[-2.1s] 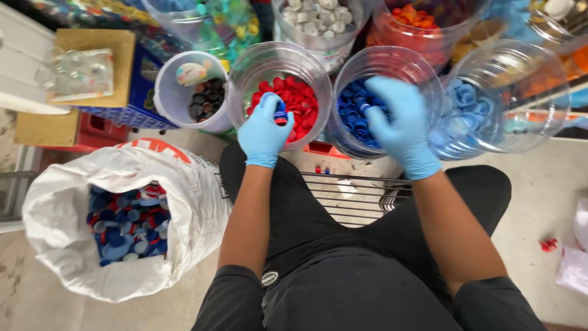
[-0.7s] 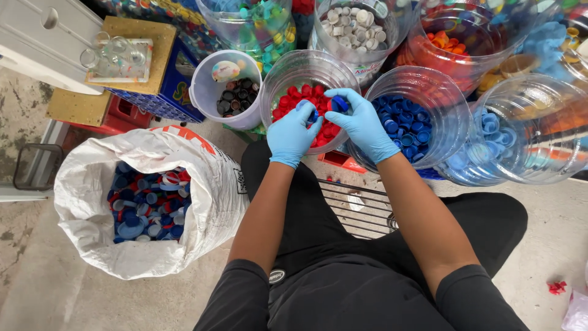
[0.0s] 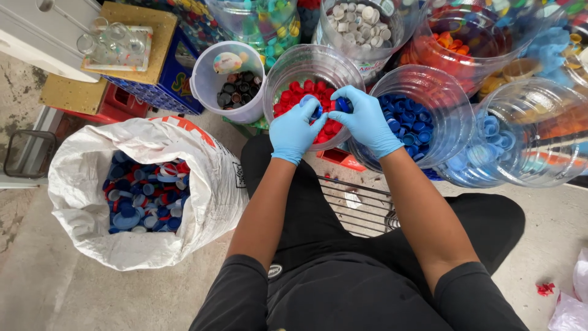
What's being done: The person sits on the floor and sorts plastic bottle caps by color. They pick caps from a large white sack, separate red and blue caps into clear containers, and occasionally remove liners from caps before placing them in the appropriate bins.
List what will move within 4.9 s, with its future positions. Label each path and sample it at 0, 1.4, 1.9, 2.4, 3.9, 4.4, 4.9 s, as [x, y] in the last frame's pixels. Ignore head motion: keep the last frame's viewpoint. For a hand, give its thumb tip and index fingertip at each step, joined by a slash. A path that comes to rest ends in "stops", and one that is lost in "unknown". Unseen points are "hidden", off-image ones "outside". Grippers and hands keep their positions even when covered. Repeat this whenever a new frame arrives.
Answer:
bunch of dark blue caps: [343, 105] [396, 94] [466, 91] hidden hidden hidden hidden
left hand: [327, 116]/[317, 112] [327, 109]/[316, 108] [325, 110]/[316, 112] [327, 113]/[317, 110] [318, 121]/[314, 112] [322, 119]/[317, 88] [325, 123]/[314, 96]
right hand: [328, 115]/[333, 96] [374, 98]/[387, 79] [450, 81]/[459, 75] [370, 107]/[376, 85] [317, 122]/[317, 117] [384, 101]/[384, 97] [333, 119]/[335, 108]

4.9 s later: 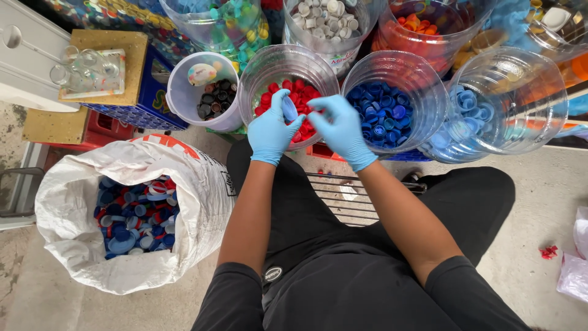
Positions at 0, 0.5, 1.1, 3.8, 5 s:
clear container of light blue caps: [498, 106] [498, 106] [498, 106] [506, 107] [476, 109]
large light blue cap with label: [288, 109] [333, 85] hidden hidden [464, 120]
left hand: [301, 118]/[287, 93] [294, 118]/[289, 89] [290, 111]/[287, 97] [298, 120]/[291, 113] [276, 119]/[285, 96]
right hand: [308, 114]/[308, 103] [342, 92]/[343, 89] [468, 89]/[464, 76] [447, 7]/[459, 16] [551, 75]/[568, 52]

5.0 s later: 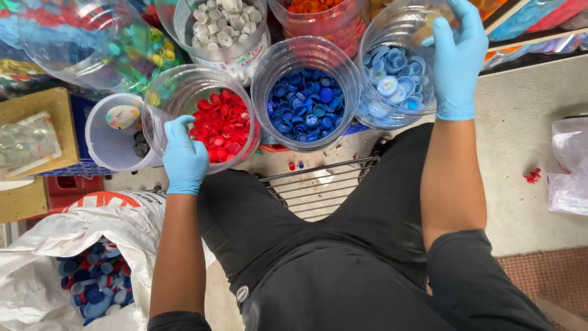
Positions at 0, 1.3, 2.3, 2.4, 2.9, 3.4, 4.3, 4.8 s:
clear container of light blue caps: [409, 64] [407, 76] stops
red bottle cap: hidden hidden hidden hidden [123, 246] [75, 276] [268, 180] [279, 181]
left hand: [193, 147]/[193, 122] [152, 90]/[181, 90] [130, 243]/[105, 245] [131, 232]/[101, 241] [135, 238]/[105, 241] [85, 259]/[77, 257] [280, 179]/[266, 144] [275, 160]/[275, 134]
right hand: [441, 23]/outside [294, 179]/[300, 179] [292, 181]/[293, 171] [297, 182]/[297, 171] [303, 177]/[303, 169] [302, 178]/[302, 171] [274, 184]/[271, 169] [285, 184]/[283, 164]

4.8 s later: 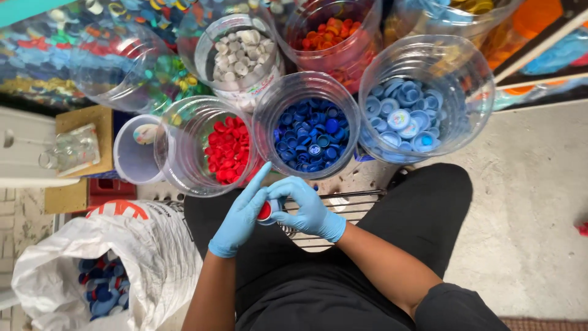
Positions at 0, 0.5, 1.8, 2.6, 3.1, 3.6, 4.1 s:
red bottle cap: [264, 211] [267, 200] [230, 186] [230, 176] [239, 177] [228, 192] [226, 196]
white bottle cap: [266, 212] [269, 203] [232, 188] [232, 178] [241, 180] [228, 194] [227, 198]
large light blue cap: [270, 212] [273, 204] [236, 190] [235, 181] [241, 186] [231, 200] [230, 204]
left hand: [263, 189]/[267, 163] [272, 179]/[280, 167] [198, 167]/[228, 173] [227, 183]/[230, 161] [233, 176]/[240, 161] [236, 195]/[228, 171] [231, 196]/[229, 173]
right hand: [267, 215]/[269, 195] [269, 210]/[276, 192] [364, 149]/[374, 121] [323, 170]/[322, 146] [293, 187]/[280, 168] [238, 196]/[233, 191] [234, 199]/[227, 193]

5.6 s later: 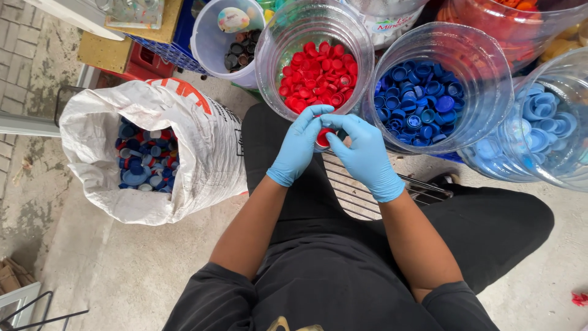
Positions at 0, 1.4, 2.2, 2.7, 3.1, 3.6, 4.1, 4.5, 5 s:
white bottle cap: [324, 140] [384, 75] hidden hidden hidden hidden hidden hidden hidden
large light blue cap: [321, 143] [311, 138] [319, 137] [569, 125] [551, 107] stops
handful of blue and red caps: hidden hidden hidden hidden hidden hidden hidden [146, 138] [130, 137]
left hand: [319, 117]/[328, 107] [313, 107]/[325, 106] [321, 117]/[319, 88] [286, 121]/[295, 105] [102, 160]/[106, 147] [207, 153]/[190, 138] [191, 155]/[186, 147] [159, 146]/[155, 140] [152, 140]/[141, 136]
right hand: [326, 132]/[322, 115] [405, 67]/[399, 66] [319, 151]/[312, 116] outside/[578, 69] [521, 157]/[485, 117] [339, 183]/[325, 171] [350, 170]/[347, 163] [347, 174]/[348, 164] [349, 179]/[351, 167]

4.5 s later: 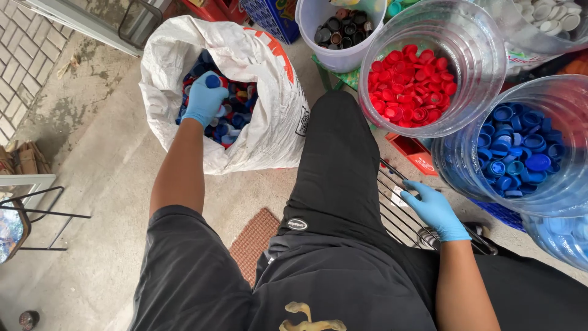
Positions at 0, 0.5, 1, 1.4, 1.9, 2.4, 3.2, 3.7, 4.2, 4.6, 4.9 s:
handful of blue and red caps: [215, 82] [205, 76] [202, 76] [191, 85] [193, 83] [191, 84] [282, 78] [415, 67] [433, 71] [411, 140] [422, 189]
left hand: [224, 94]/[223, 86] [224, 87]/[216, 79] [228, 89]/[215, 79] [213, 85]/[203, 79] [209, 75]/[205, 71] [200, 69]/[198, 68] [304, 65]/[303, 55] [444, 63]/[456, 48] [461, 66]/[474, 54] [421, 158]/[426, 156] [429, 196]/[432, 200]
right hand: [401, 192]/[403, 181] [403, 197]/[406, 185] [400, 202]/[403, 187] [403, 202]/[405, 186] [404, 202]/[408, 187] [400, 202]/[404, 187] [400, 199]/[403, 184] [418, 194]/[419, 178] [414, 189]/[416, 176] [413, 196]/[407, 186] [456, 190]/[457, 191]

